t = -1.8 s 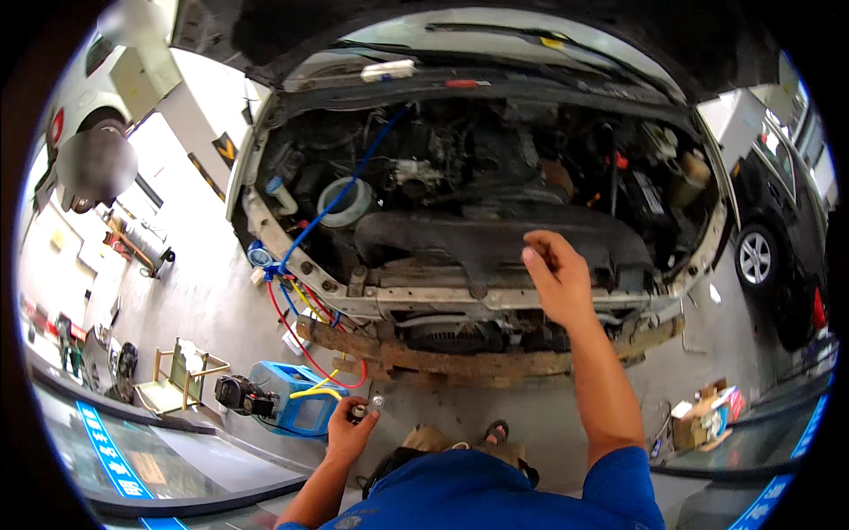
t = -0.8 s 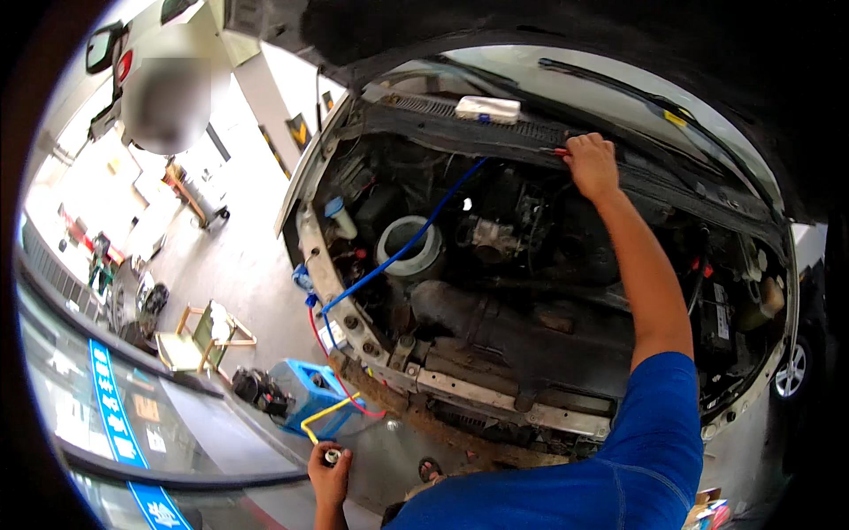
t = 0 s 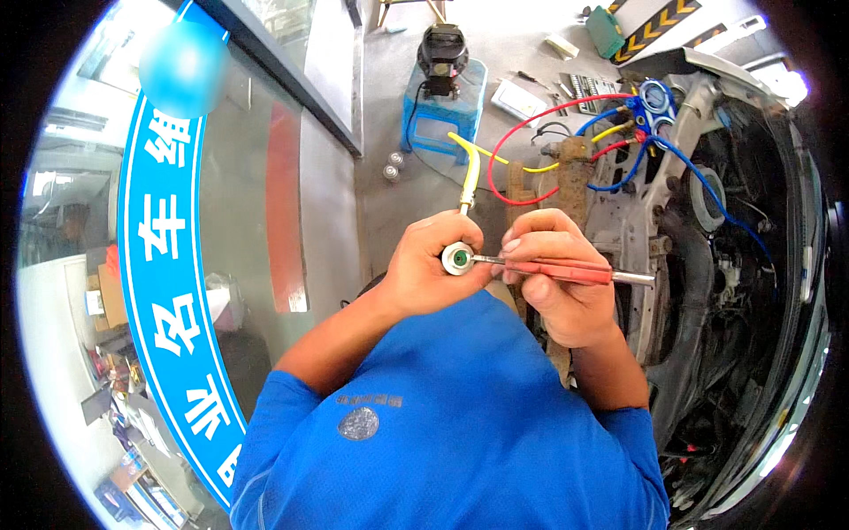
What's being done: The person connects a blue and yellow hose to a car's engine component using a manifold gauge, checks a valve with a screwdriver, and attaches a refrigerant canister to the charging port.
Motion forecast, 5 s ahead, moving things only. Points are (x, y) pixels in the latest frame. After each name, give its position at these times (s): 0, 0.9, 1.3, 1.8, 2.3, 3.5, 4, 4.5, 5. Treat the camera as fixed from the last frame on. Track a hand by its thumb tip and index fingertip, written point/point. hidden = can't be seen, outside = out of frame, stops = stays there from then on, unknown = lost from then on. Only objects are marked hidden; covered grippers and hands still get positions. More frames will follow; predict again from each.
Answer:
red-handled valve screwdriver: (564, 272) (512, 180) (520, 189) (521, 185) (497, 204) (489, 218) (499, 239) (503, 241) (515, 221)
yellow hose with red-knob can tap: (459, 257) (453, 222) (452, 219) (445, 220) (439, 221) (434, 220) (450, 221) stops
left hand: (490, 269)/(471, 254) (477, 223)/(467, 209) (486, 226)/(473, 214) (482, 223)/(466, 212) (473, 226)/(459, 217) (465, 223)/(450, 211) (464, 219)/(452, 204) (461, 216)/(448, 205) (468, 223)/(455, 208)
right hand: (517, 282)/(512, 251) (461, 205)/(469, 190) (461, 210)/(472, 192) (465, 204)/(467, 193) (445, 222)/(453, 199) (449, 228)/(454, 207) (462, 240)/(459, 220) (464, 238)/(462, 219) (469, 231)/(466, 211)

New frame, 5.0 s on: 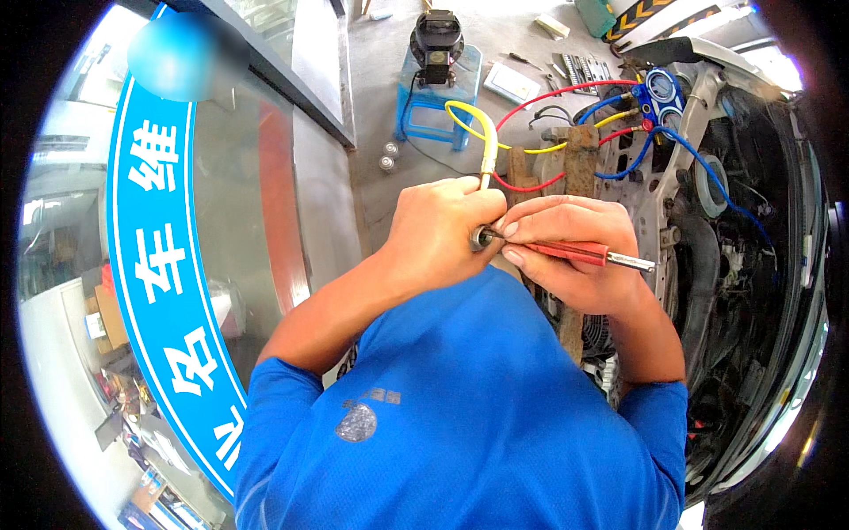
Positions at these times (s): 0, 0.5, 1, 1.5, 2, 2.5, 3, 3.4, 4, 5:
red-handled valve screwdriver: (570, 252) (575, 254) (562, 263) (555, 244) (573, 249) (553, 250) (563, 236) (546, 230) (541, 292) (526, 288)
yellow hose with red-knob can tap: (482, 237) (469, 227) (471, 231) (472, 232) (468, 234) (469, 234) (461, 228) (461, 227) (441, 232) (465, 241)
left hand: (499, 235)/(487, 221) (500, 238)/(487, 224) (505, 244)/(489, 227) (500, 243)/(502, 220) (511, 247)/(490, 236) (500, 242)/(486, 225) (505, 239)/(495, 229) (502, 242)/(514, 222) (482, 204)/(457, 214) (480, 235)/(470, 229)
right hand: (514, 254)/(513, 236) (514, 250)/(519, 225) (505, 249)/(505, 231) (496, 248)/(493, 231) (505, 246)/(501, 227) (492, 242)/(490, 222) (495, 238)/(501, 219) (480, 238)/(494, 223) (481, 280)/(491, 255) (493, 272)/(492, 255)

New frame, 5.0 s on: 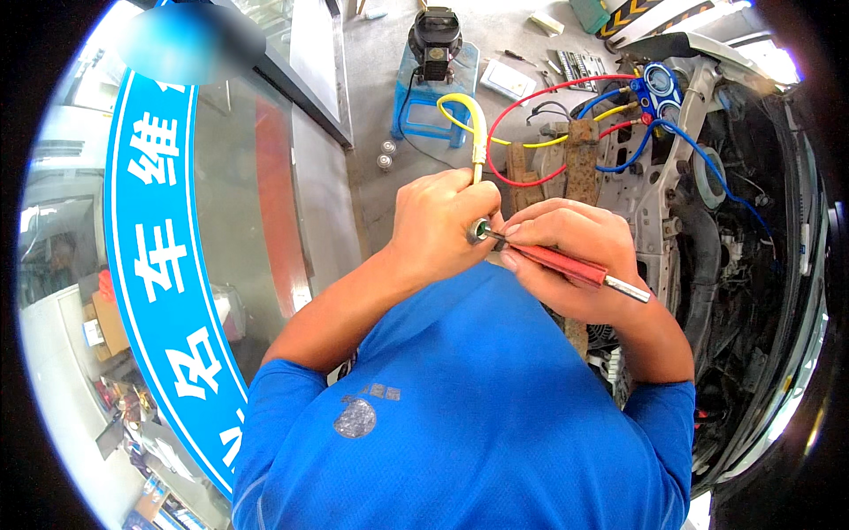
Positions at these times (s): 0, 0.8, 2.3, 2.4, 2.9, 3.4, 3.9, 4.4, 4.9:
red-handled valve screwdriver: (564, 265) (535, 252) (788, 289) (774, 305) stops
yellow hose with red-knob can tap: (479, 231) (465, 187) (531, 157) (531, 146) (517, 134) (364, 150) (352, 172) (344, 154) (375, 69)
R134a refrigerant can: (383, 162) (383, 162) (383, 162) (383, 162) (383, 162) (383, 162) (383, 162) (398, 169) (453, 194)
left hand: (493, 224)/(485, 218) (488, 195)/(476, 189) (535, 178)/(538, 154) (535, 167)/(539, 146) (504, 137)/(519, 105) (371, 136)/(366, 128) (360, 168)/(368, 163) (346, 158)/(356, 146) (382, 74)/(405, 78)
right hand: (514, 258)/(514, 240) (558, 268)/(560, 260) (796, 298)/(800, 297) (775, 278)/(778, 271) (495, 148)/(499, 131) (420, 166)/(413, 152) (399, 187)/(417, 173) (398, 188)/(409, 175) (463, 195)/(436, 204)

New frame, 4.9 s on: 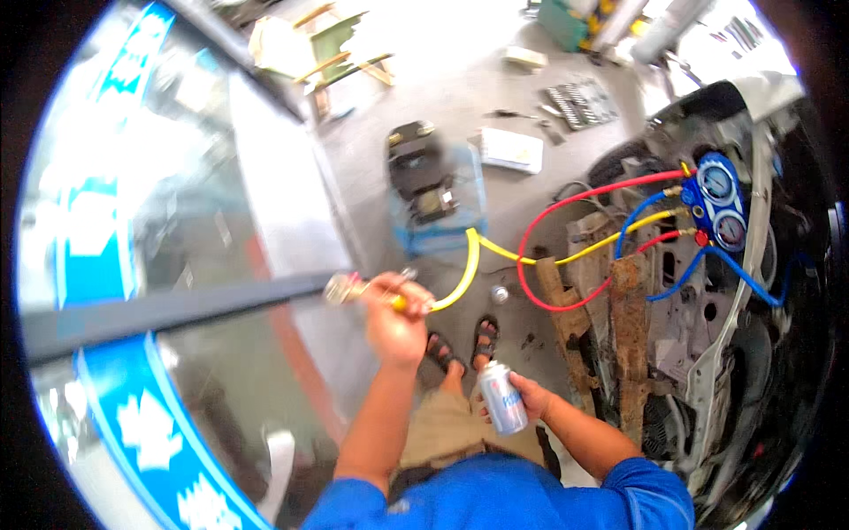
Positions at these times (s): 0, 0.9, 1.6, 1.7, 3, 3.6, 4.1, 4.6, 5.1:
yellow hose with red-knob can tap: (348, 288) (637, 284) (661, 289) (661, 290) (557, 260) (577, 265) (591, 293) (581, 290) (573, 267)
R134a refrigerant can: (503, 399) (700, 384) (732, 415) (732, 415) (627, 390) (632, 401) (616, 402) (598, 398) (613, 390)
left hand: (361, 294)/(396, 286) (624, 328)/(603, 321) (674, 302)/(670, 324) (676, 291)/(674, 323) (568, 264)/(572, 280) (589, 273)/(589, 290) (607, 309)/(595, 331) (597, 308)/(593, 329) (581, 268)/(583, 289)
right hand: (510, 376)/(480, 386) (654, 408)/(708, 345) (667, 445)/(730, 386) (667, 443)/(729, 385) (566, 403)/(620, 374) (585, 413)/(628, 381) (599, 433)/(612, 398) (624, 424)/(582, 395) (574, 416)/(596, 381)

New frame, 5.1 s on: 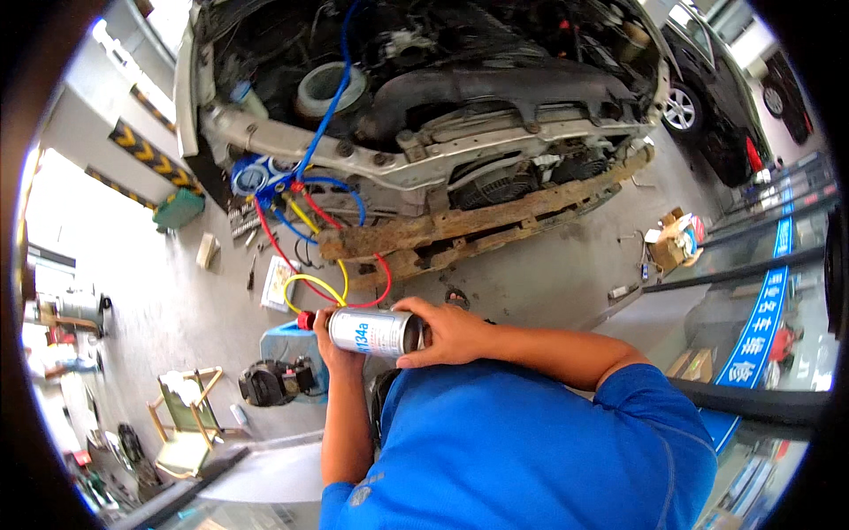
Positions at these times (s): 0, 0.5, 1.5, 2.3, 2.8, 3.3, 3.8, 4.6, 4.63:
yellow hose with red-knob can tap: (316, 321) (311, 315) (328, 310) (327, 313) (317, 298) (309, 290) (328, 295) (331, 325) (329, 323)
R134a refrigerant can: (374, 333) (376, 321) (397, 316) (383, 327) (376, 317) (384, 312) (408, 305) (407, 325) (405, 323)
left hand: (318, 313)/(334, 310) (315, 304)/(330, 303) (331, 296)/(359, 296) (337, 301)/(345, 301) (327, 286)/(333, 288) (326, 279)/(331, 281) (340, 306)/(349, 285) (356, 332)/(356, 310) (356, 331)/(357, 310)
right hand: (403, 355)/(396, 313) (406, 327)/(400, 300) (425, 322)/(417, 280) (403, 350)/(382, 306) (402, 350)/(378, 292) (401, 348)/(388, 289) (435, 331)/(411, 277) (433, 350)/(406, 297) (433, 349)/(405, 298)

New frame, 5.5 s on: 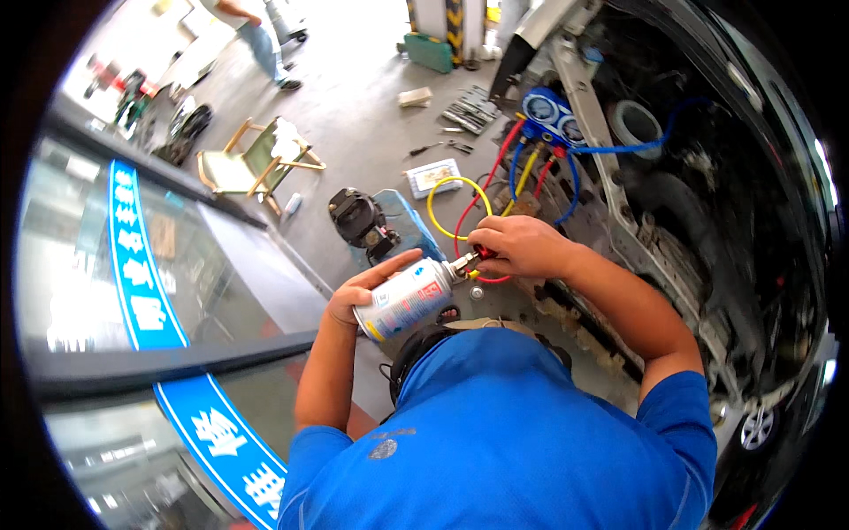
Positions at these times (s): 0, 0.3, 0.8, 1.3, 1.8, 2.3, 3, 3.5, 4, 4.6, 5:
yellow hose with red-knob can tap: (470, 260) (448, 284) (456, 300) (423, 281) (406, 282) (405, 280) (413, 264) (411, 265) (418, 265) (423, 239) (422, 272)
R134a refrigerant can: (402, 299) (378, 278) (377, 274) (353, 239) (351, 236) (358, 222) (359, 214) (366, 210) (388, 207) (379, 194) (394, 209)
left hand: (361, 296)/(418, 257) (350, 296)/(374, 267) (357, 275)/(386, 255) (334, 235)/(374, 221) (334, 229)/(368, 222) (343, 219)/(377, 217) (347, 209)/(378, 201) (356, 206)/(389, 197) (373, 205)/(402, 190) (377, 188)/(395, 175) (377, 212)/(408, 179)
right hand: (483, 271)/(474, 243) (457, 297)/(458, 276) (465, 312)/(468, 290) (442, 279)/(443, 280) (401, 300)/(421, 277) (396, 283)/(404, 285) (400, 274)/(419, 270) (402, 280)/(409, 281) (419, 273)/(430, 269) (425, 259)/(439, 253) (412, 289)/(419, 290)

